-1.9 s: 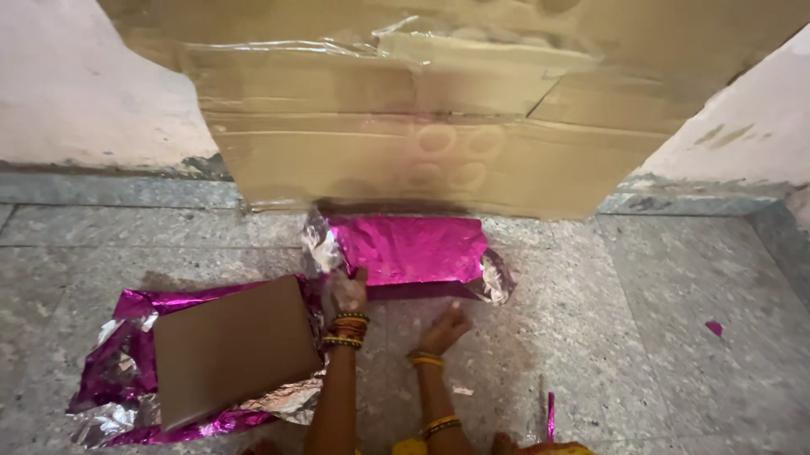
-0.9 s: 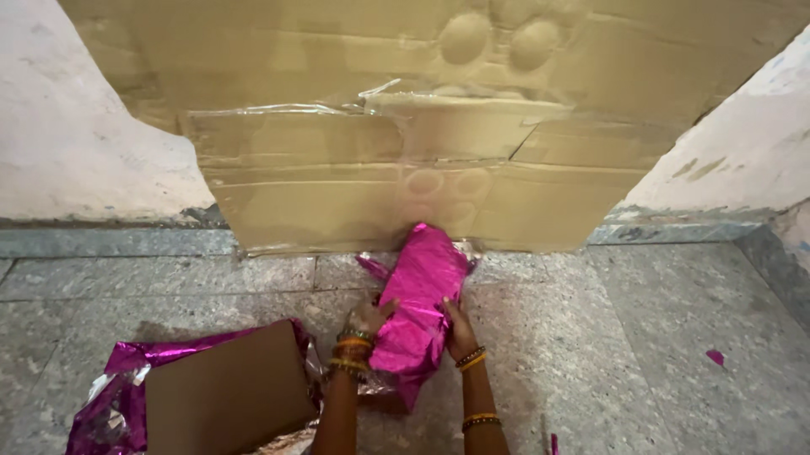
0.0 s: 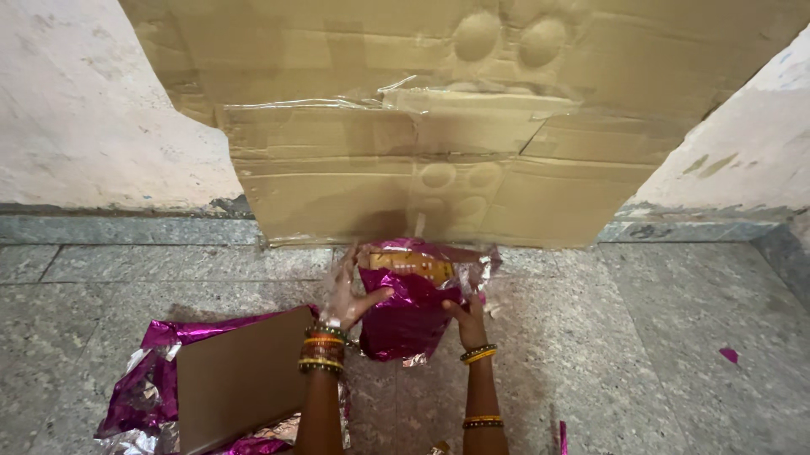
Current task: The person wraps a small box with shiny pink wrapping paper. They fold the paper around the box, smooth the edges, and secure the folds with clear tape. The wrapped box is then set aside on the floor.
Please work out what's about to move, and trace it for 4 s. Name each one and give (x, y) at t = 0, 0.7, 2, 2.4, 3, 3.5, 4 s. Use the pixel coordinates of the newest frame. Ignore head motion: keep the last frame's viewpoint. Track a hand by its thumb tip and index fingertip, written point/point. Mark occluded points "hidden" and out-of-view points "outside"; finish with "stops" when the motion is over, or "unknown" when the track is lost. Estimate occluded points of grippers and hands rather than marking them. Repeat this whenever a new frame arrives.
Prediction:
left hand: (392, 292)/(354, 241) (403, 269)/(387, 242) (401, 267)/(408, 261) (402, 267)/(407, 259) (392, 276)/(397, 248) (398, 289)/(401, 260) (350, 271)/(378, 244)
right hand: (447, 300)/(459, 275) (461, 280)/(498, 257) (438, 263)/(436, 261) (460, 249)/(455, 249) (417, 261)/(417, 250) (386, 289)/(383, 278) (429, 288)/(431, 275)

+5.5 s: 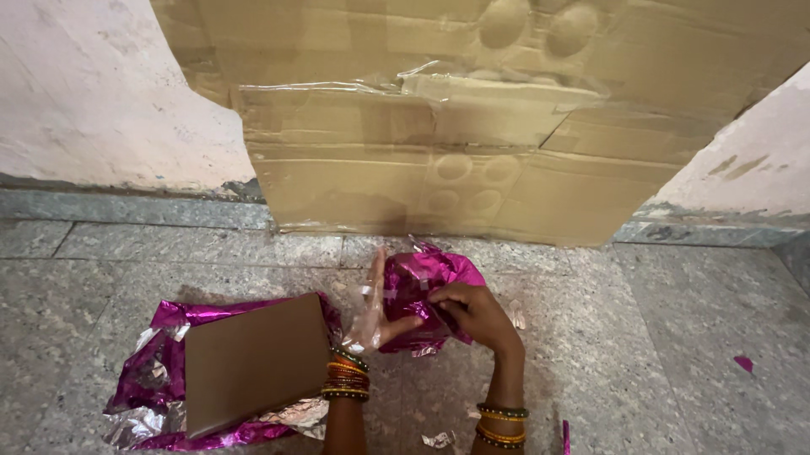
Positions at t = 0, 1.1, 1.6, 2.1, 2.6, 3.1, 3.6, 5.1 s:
box wrapped in shiny pink paper: (425, 294) (437, 294) (442, 291) (437, 284) (428, 274) stops
left hand: (422, 318)/(377, 251) (426, 279)/(398, 237) (444, 244)/(445, 233) (432, 227)/(437, 210) (393, 282)/(372, 292) (432, 294)/(426, 283) (436, 306)/(434, 294) (409, 271)/(406, 264)
right hand: (437, 307)/(430, 295) (520, 300)/(509, 268) (494, 277)/(500, 274) (457, 303)/(462, 286) (438, 282)/(470, 259) (469, 280)/(487, 259) (465, 281)/(471, 283) (441, 301)/(441, 285)

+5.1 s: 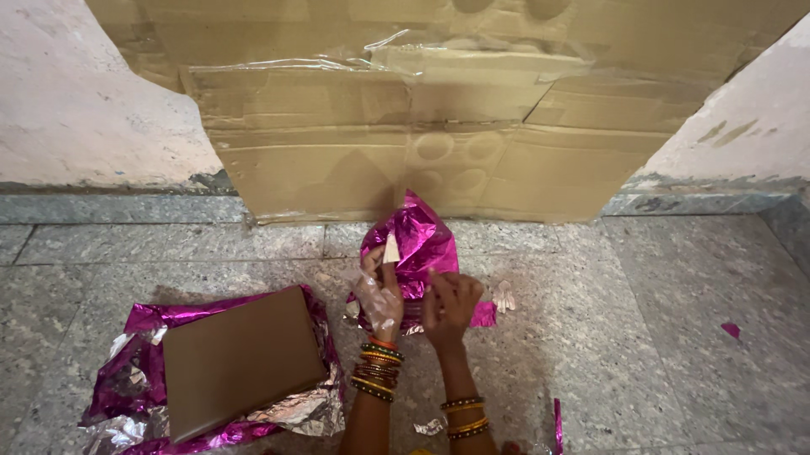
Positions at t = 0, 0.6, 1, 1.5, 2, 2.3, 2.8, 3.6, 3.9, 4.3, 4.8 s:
left hand: (390, 259)/(388, 252) (394, 264)/(380, 249) (391, 263)/(396, 257) (387, 265)/(380, 250) (410, 261)/(391, 241) (405, 254)/(383, 246) (407, 269)/(395, 252) (397, 258)/(376, 245) (382, 260)/(379, 258) (373, 259)/(366, 252) (396, 277)/(375, 257)
right hand: (425, 288)/(424, 271) (421, 259)/(446, 241) (415, 239)/(438, 224) (427, 232)/(433, 223) (431, 229)/(438, 217) (427, 239)/(440, 217) (433, 250)/(464, 231) (416, 261)/(460, 228) (411, 260)/(446, 227) (396, 264)/(405, 248) (402, 256)/(408, 255)

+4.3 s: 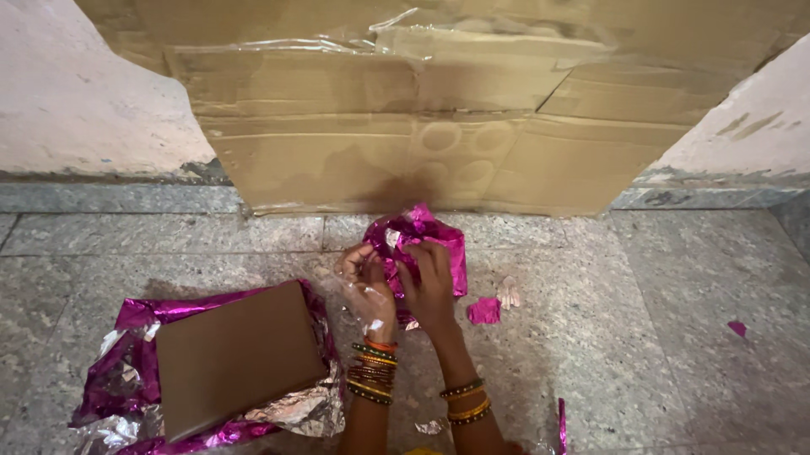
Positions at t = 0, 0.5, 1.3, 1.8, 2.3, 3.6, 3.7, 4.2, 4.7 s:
left hand: (376, 257)/(368, 250) (400, 277)/(378, 257) (390, 265)/(386, 259) (402, 272)/(402, 261) (421, 279)/(414, 265) (409, 294)/(411, 272) stops
right hand: (400, 264)/(410, 248) (406, 256)/(412, 254) (397, 276)/(392, 254) (416, 270)/(403, 251) (426, 258)/(451, 224) (433, 282)/(436, 267) (436, 284)/(437, 267) (415, 292)/(415, 275) (418, 280)/(420, 273)

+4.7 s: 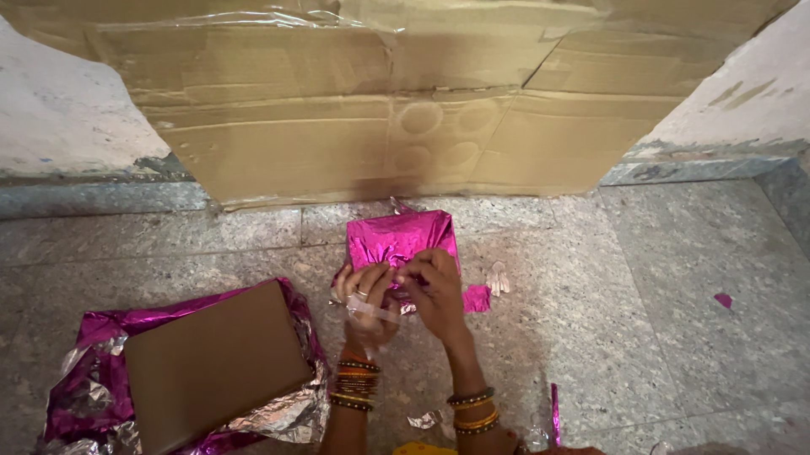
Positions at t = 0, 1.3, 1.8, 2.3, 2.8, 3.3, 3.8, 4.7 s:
box wrapped in shiny pink paper: (402, 255) (405, 254) (403, 249) (405, 235) (404, 231) stops
left hand: (389, 294)/(391, 268) (394, 289)/(393, 279) (411, 295)/(400, 274) (423, 299)/(407, 258) (402, 267)/(406, 252) (396, 272)/(411, 256) (391, 270)/(412, 256) (391, 277)/(407, 254)
right hand: (400, 279)/(403, 272) (427, 283)/(426, 276) (429, 289)/(431, 280) (466, 275)/(466, 268) (443, 251)/(447, 246) (420, 242)/(420, 235) (416, 248)/(417, 242) (422, 255)/(416, 248)

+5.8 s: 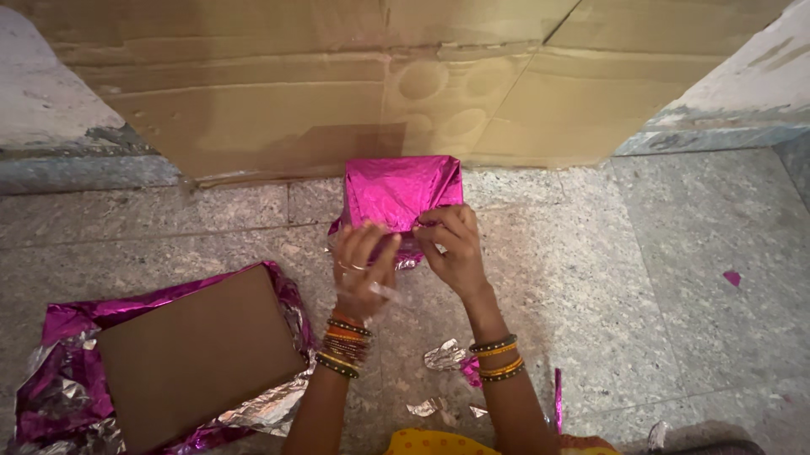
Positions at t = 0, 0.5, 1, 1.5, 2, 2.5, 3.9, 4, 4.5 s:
strip of clear tape: (383, 292) (377, 251) (375, 256) (369, 254) (377, 254) (412, 245) stops
left hand: (398, 250)/(398, 232) (395, 233)/(386, 204) (394, 234)/(386, 207) (388, 230)/(383, 204) (396, 234)/(389, 206) (394, 231)/(387, 206) (398, 237)/(396, 212) (395, 233)/(396, 213) (397, 229)/(395, 212)
right hand: (415, 236)/(416, 230) (417, 236)/(417, 230) (418, 211)/(433, 173) (418, 225)/(433, 193) (392, 260)/(390, 260) (425, 252)/(419, 248) (405, 250)/(398, 254) (405, 249)/(398, 255) (401, 248)/(392, 249)

